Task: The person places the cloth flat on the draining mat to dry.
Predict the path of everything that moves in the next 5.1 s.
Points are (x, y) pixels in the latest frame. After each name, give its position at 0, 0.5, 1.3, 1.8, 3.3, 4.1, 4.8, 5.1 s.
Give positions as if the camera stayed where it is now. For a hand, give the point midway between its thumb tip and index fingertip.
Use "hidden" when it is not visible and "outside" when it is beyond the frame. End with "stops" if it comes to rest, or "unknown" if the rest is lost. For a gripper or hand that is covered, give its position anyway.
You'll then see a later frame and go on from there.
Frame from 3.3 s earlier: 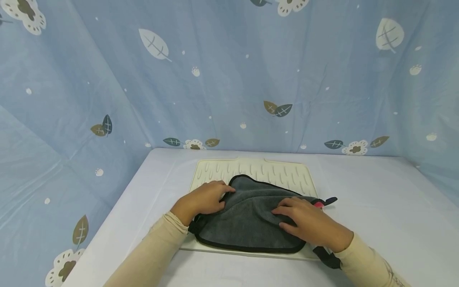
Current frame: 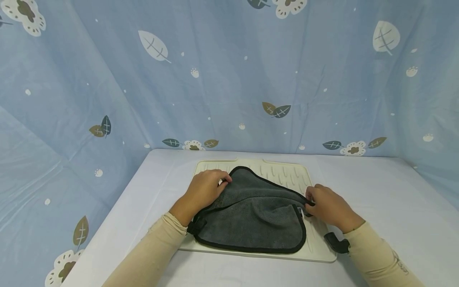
dark gray cloth with black trim: (251, 212) (252, 211) (252, 208) (251, 206) stops
left hand: (228, 185) (227, 183) (225, 178) (222, 174) (212, 175) (212, 179) (216, 183) (217, 184)
right hand: (308, 207) (308, 196) (310, 183) (303, 177) (278, 160) (271, 180) (267, 232) (269, 244)

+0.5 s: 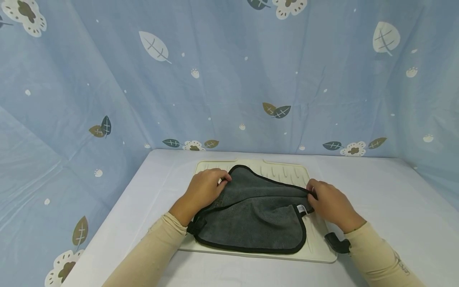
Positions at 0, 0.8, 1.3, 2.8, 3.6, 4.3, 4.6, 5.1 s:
dark gray cloth with black trim: (252, 211) (252, 209) (251, 206) stops
left hand: (227, 183) (226, 178) (222, 175) (213, 175) (212, 179) (217, 184) stops
right hand: (308, 196) (310, 184) (303, 177) (279, 161) (271, 180) (267, 232) (269, 245) (273, 246)

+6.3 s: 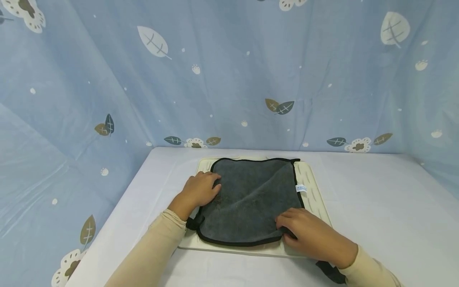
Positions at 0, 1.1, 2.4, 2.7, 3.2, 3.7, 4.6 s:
right hand: (279, 236) (287, 223) (285, 235) (279, 246) (273, 253) (277, 248) unknown

